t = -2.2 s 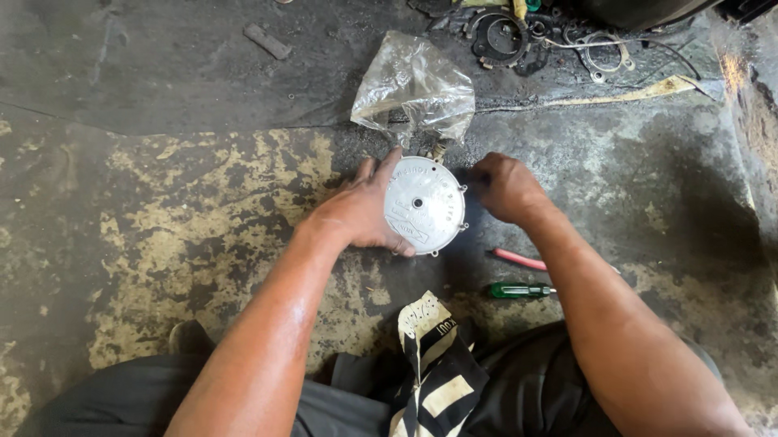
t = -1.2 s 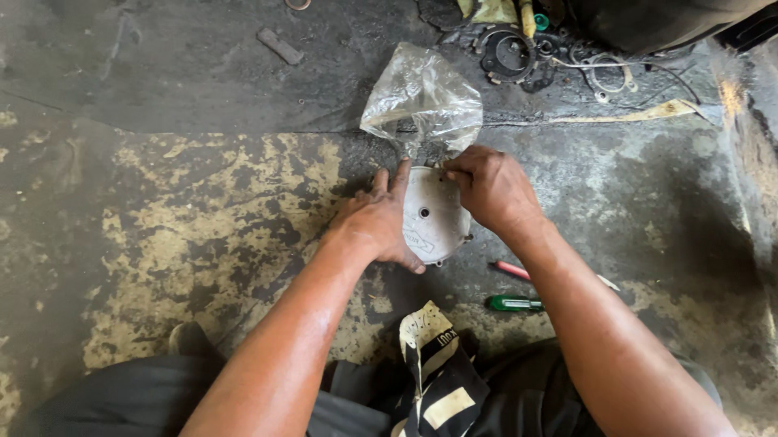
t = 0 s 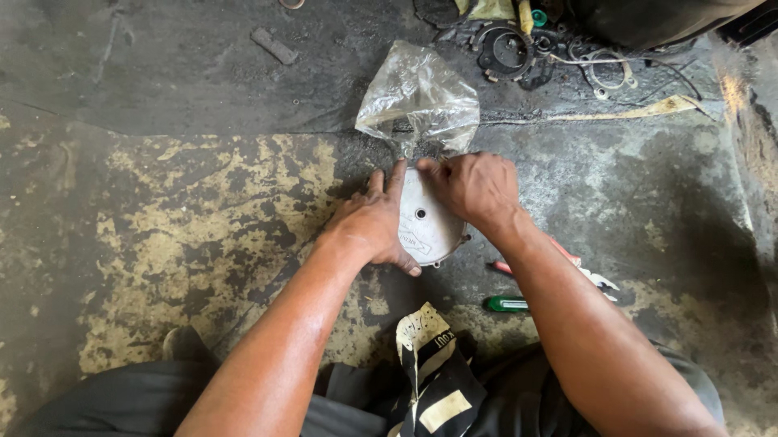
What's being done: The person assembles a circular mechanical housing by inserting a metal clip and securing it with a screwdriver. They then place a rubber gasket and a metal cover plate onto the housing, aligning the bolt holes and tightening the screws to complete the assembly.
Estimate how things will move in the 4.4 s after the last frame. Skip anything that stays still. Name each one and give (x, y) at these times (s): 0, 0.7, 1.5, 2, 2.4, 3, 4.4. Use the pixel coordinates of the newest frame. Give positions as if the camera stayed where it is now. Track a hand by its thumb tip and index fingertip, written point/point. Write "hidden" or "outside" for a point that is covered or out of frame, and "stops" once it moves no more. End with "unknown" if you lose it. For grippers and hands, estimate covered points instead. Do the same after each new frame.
small metal screw: hidden hidden (493, 214) (479, 204) (477, 206) (477, 202) hidden
left hand: (417, 277)/(397, 157) (425, 239)/(396, 153) (436, 206)/(351, 173) (421, 196)/(354, 178) (420, 197)/(354, 178) (421, 198)/(355, 176) (390, 188)/(380, 170)
right hand: (424, 163)/(456, 185) (461, 189)/(451, 177) (494, 215)/(502, 207) (486, 203)/(487, 195) (482, 206)/(474, 202) (469, 187)/(499, 216) (443, 208)/(473, 194)

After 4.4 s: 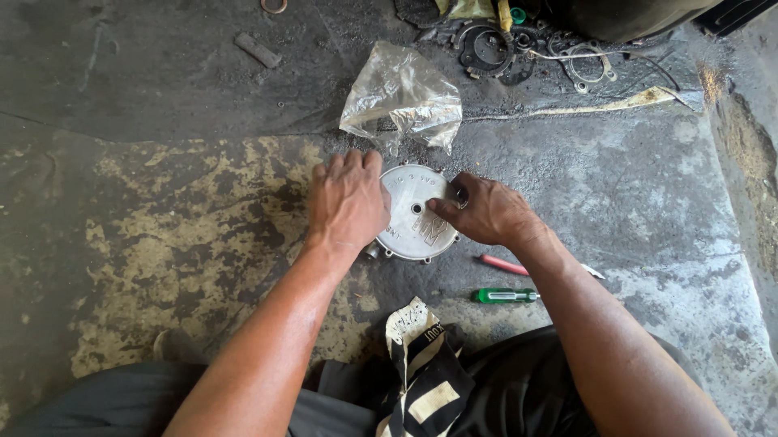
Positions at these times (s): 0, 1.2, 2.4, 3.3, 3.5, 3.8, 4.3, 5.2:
round metal housing with cover plate: (416, 211) (415, 209) (414, 212) (412, 215) (412, 213) (413, 213) (413, 213) (402, 200)
left hand: (376, 184)/(366, 167) (382, 174)/(381, 152) (353, 218)/(359, 211) (356, 227)/(364, 223) (363, 233)/(371, 223) (367, 228)/(364, 217) (370, 229)/(366, 216) (357, 193)/(356, 186)
right hand: (428, 203)/(459, 189) (428, 199)/(457, 196) (439, 202)/(459, 104) (429, 173)/(443, 171) (426, 172)/(440, 170) (426, 173)/(447, 172) (419, 174)/(435, 159) (425, 186)/(437, 197)

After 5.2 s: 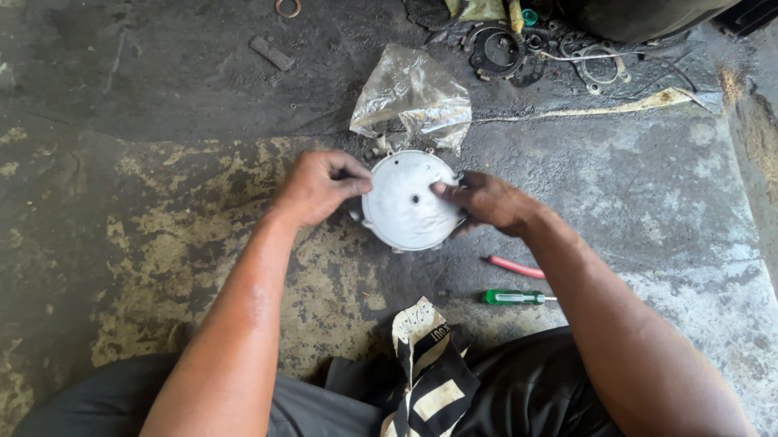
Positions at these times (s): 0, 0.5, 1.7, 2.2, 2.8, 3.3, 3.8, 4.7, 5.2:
round metal housing with cover plate: (412, 200) (398, 218) (398, 221) (398, 257) (408, 231) (407, 222) stops
small metal screw: hidden hidden hidden hidden (454, 164) (444, 191) (448, 194) (443, 185) (438, 180)
left hand: (368, 193)/(368, 186) (363, 187)/(363, 178) (370, 197)/(365, 179) (367, 255)/(367, 222) (377, 214)/(385, 187) (364, 185)/(380, 169) (377, 193)/(377, 178) (385, 185)/(381, 181) (375, 187)/(365, 183)
right hand: (434, 186)/(448, 197) (441, 201)/(449, 202) (440, 180)/(438, 166) (463, 169)/(459, 157) (461, 163)/(454, 165) (446, 193)/(449, 187) (463, 178)/(464, 183) (445, 183)/(466, 202) (438, 173)/(460, 192)

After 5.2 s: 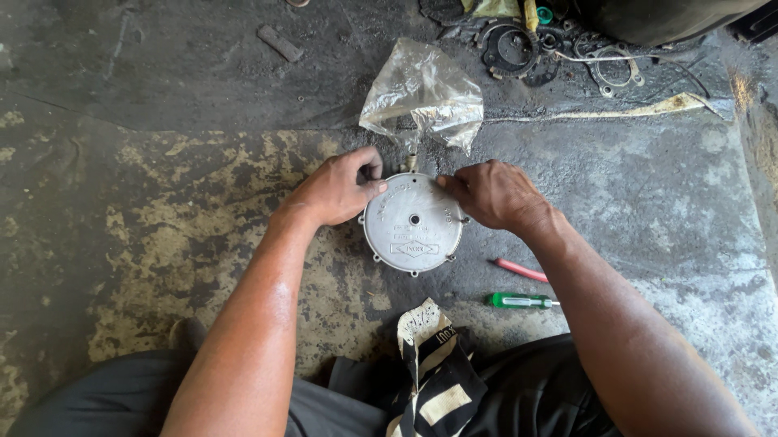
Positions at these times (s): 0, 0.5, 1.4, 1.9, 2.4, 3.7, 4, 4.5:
left hand: (383, 187)/(372, 183) (379, 192)/(368, 183) (377, 189)/(386, 183) (377, 194)/(373, 184) (380, 197)/(373, 183) (384, 211)/(373, 179) stops
right hand: (447, 175)/(468, 195) (437, 174)/(457, 197) (439, 172)/(458, 191) (468, 163)/(466, 176) (433, 181)/(456, 185) (461, 232)/(484, 237) (472, 205)/(491, 218) (458, 218)/(463, 203)

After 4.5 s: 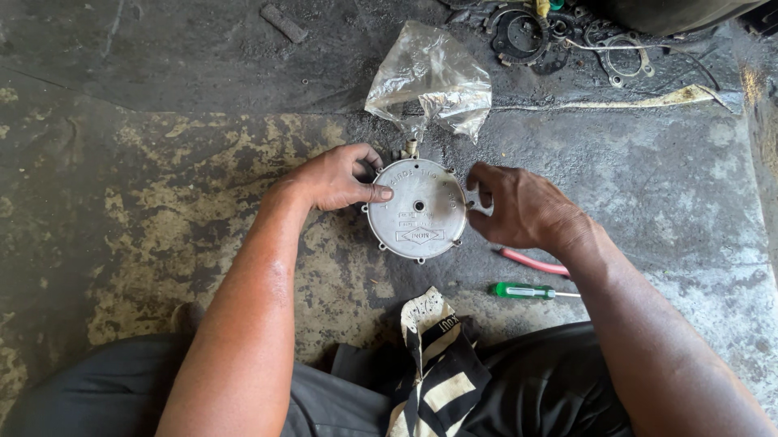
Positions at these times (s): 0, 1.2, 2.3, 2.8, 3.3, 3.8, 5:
right hand: (464, 205)/(469, 191) (467, 202)/(466, 196) (373, 256)/(398, 250) (371, 261)/(393, 233) (375, 256)/(390, 241) (374, 259)/(385, 234) (515, 324)/(527, 291)

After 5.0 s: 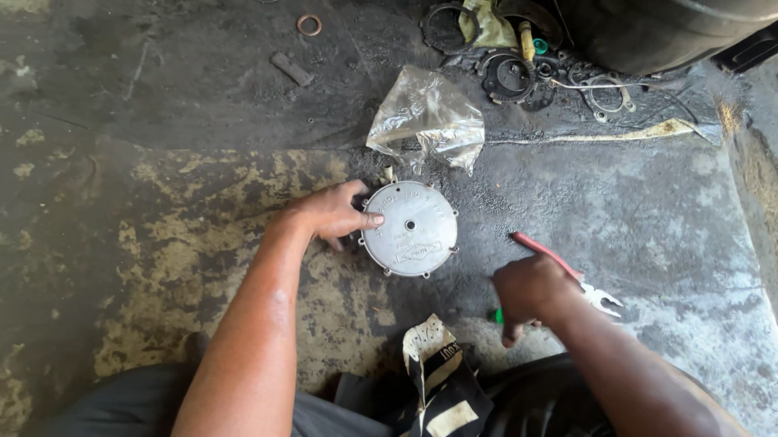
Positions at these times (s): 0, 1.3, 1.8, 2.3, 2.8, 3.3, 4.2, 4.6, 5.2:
green-handled screwdriver: (529, 319) (501, 108) (469, 119) (467, 124) (465, 124) (466, 126) (465, 120) (467, 120) (459, 118)
small metal screw: (433, 185) (433, 185) (427, 175) (425, 175) (425, 174) stops
left hand: (383, 219)/(362, 189) (427, 213)/(425, 147) (425, 215)/(420, 161) (425, 215)/(421, 162) (426, 216)/(422, 161) (426, 213)/(419, 160) (429, 211)/(425, 151) stops
right hand: (510, 345)/(521, 311) (519, 84)/(559, 38) (462, 107)/(486, 66) (442, 124)/(473, 70) (454, 119)/(465, 69) (448, 119)/(458, 64) (454, 117)/(472, 52) (452, 115)/(468, 54) (457, 117)/(472, 43)

